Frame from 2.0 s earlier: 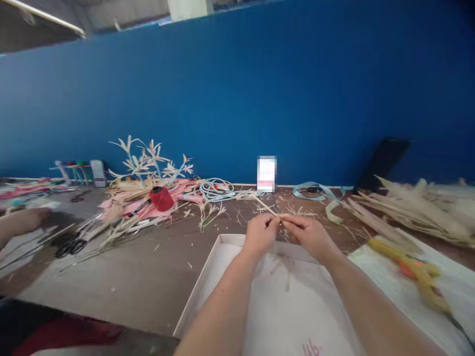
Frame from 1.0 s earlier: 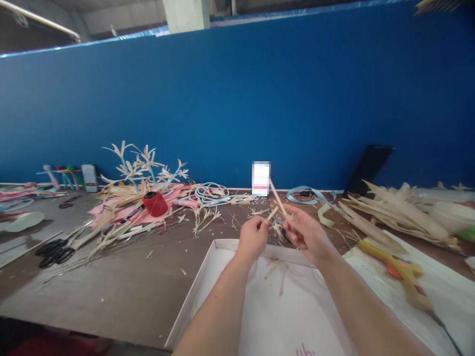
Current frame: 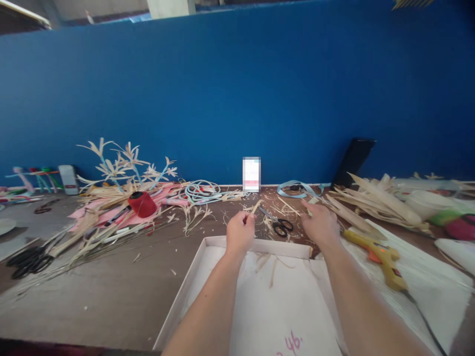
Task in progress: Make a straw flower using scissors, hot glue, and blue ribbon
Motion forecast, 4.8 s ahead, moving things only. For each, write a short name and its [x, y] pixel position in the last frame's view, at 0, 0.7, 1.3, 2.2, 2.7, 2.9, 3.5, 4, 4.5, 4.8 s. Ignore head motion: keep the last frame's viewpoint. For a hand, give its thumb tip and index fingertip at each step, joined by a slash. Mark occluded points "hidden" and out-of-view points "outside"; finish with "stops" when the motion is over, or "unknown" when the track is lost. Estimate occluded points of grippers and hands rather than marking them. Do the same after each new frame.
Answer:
black scissors: [281, 226] [280, 216] [287, 207] [284, 208] stops
short straw piece: [255, 208] [256, 205] [266, 208] [269, 221] hidden hidden hidden hidden [267, 213] [265, 221]
left hand: [252, 215]/[256, 219] [253, 214]/[258, 216] [261, 218]/[265, 222] [268, 223]/[272, 227] [272, 225]/[272, 228] [257, 218]/[257, 218] [256, 217]/[258, 218] [257, 212]/[259, 210] [269, 219]/[266, 220] [266, 221]/[266, 222]
right hand: [304, 212]/[302, 202] [281, 220]/[279, 211] [278, 211]/[280, 201] [274, 214]/[276, 204] [273, 216]/[271, 206] [275, 214]/[275, 203] [277, 212]/[281, 203] [274, 216]/[276, 205] stops

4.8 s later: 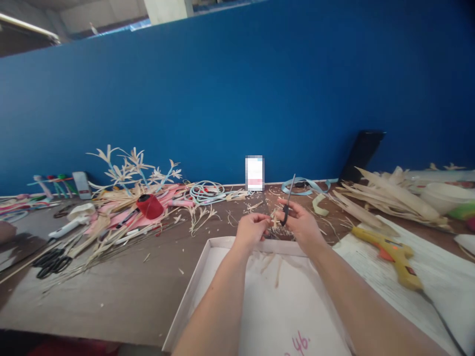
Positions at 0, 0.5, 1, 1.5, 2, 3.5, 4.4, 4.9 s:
black scissors: [286, 209] [284, 213] [286, 209] [273, 219] [270, 226] stops
short straw piece: [269, 220] [268, 215] [267, 210] [254, 203] [251, 200] stops
left hand: [270, 220]/[270, 220] [276, 224]/[271, 222] [267, 219]/[269, 219] [259, 208]/[259, 205] [254, 205]/[253, 205] stops
right hand: [277, 213]/[279, 200] [278, 211]/[281, 199] [277, 212]/[280, 200] [266, 221]/[264, 210] [264, 228]/[258, 220] [263, 231]/[256, 222] [261, 232]/[257, 223] [263, 226]/[259, 220]

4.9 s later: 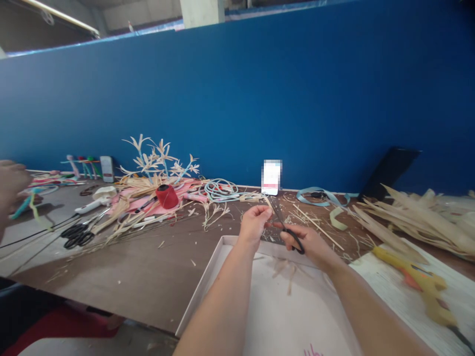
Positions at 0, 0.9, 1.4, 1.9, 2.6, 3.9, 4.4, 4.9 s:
black scissors: [286, 230] [287, 230] [287, 230] [300, 220] [294, 223] [287, 235] stops
short straw piece: [269, 203] [273, 206] [274, 206] [281, 211] [281, 216] [273, 211] stops
left hand: [273, 209]/[271, 211] [278, 213]/[275, 215] [277, 212]/[275, 214] [285, 217]/[282, 219] [280, 214]/[279, 215] [271, 209]/[270, 209] stops
right hand: [282, 231]/[275, 224] [281, 232]/[274, 225] [282, 231]/[274, 223] [290, 224]/[289, 209] [284, 230]/[283, 216] [279, 236]/[272, 226] stops

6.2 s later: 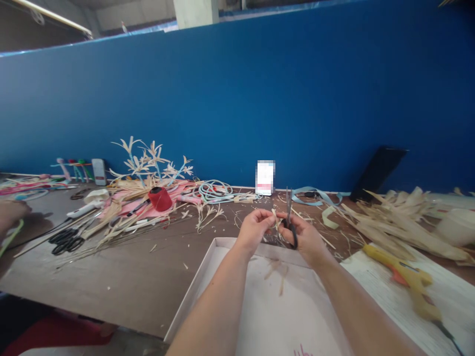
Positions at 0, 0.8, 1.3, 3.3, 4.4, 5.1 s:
black scissors: [289, 222] [287, 224] [287, 224] [277, 238] stops
short straw piece: [275, 217] [274, 220] [270, 216] hidden [259, 212] [258, 212]
right hand: [278, 230]/[276, 214] [277, 229]/[274, 215] [278, 226]/[275, 216] [270, 240]/[265, 232] stops

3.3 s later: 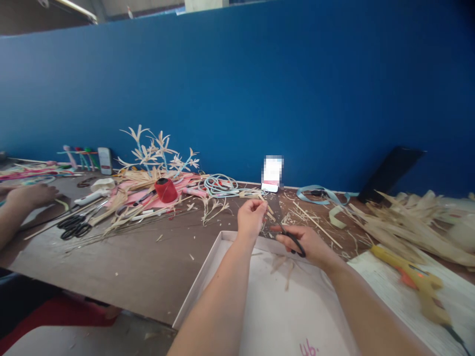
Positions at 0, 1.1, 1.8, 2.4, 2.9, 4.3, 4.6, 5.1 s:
black scissors: [286, 234] [286, 235] [285, 234] [297, 229] [308, 228] [303, 222] [298, 227] [292, 228]
short straw piece: hidden [267, 207] [267, 208] [266, 207] [268, 207] [260, 203] [263, 204] [277, 205]
right hand: [279, 236]/[272, 228] [278, 236]/[271, 228] [277, 237]/[271, 229] [288, 226]/[292, 220] [304, 228]/[313, 232] [304, 222]/[303, 219] [301, 226]/[294, 220] [293, 217]/[286, 216]

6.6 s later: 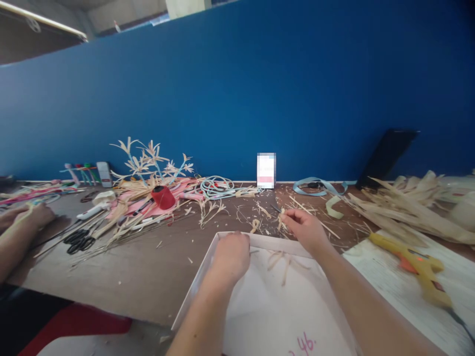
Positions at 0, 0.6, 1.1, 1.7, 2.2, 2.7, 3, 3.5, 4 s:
short straw piece: [282, 213] [291, 207] [295, 206] [291, 208] [292, 207] [291, 207] stops
thin straw petal: [254, 251] [275, 208] [280, 213] [270, 209] stops
left hand: [243, 250]/[247, 252] [271, 217]/[269, 217] [280, 219]/[280, 217] [284, 219]/[281, 223] stops
right hand: [282, 215]/[282, 219] [289, 209]/[287, 215] [296, 204]/[293, 209] [291, 207]/[292, 210] [292, 206]/[293, 210] [291, 207]/[292, 210] [285, 211]/[287, 208] [283, 212]/[285, 209] [290, 208]/[287, 211]

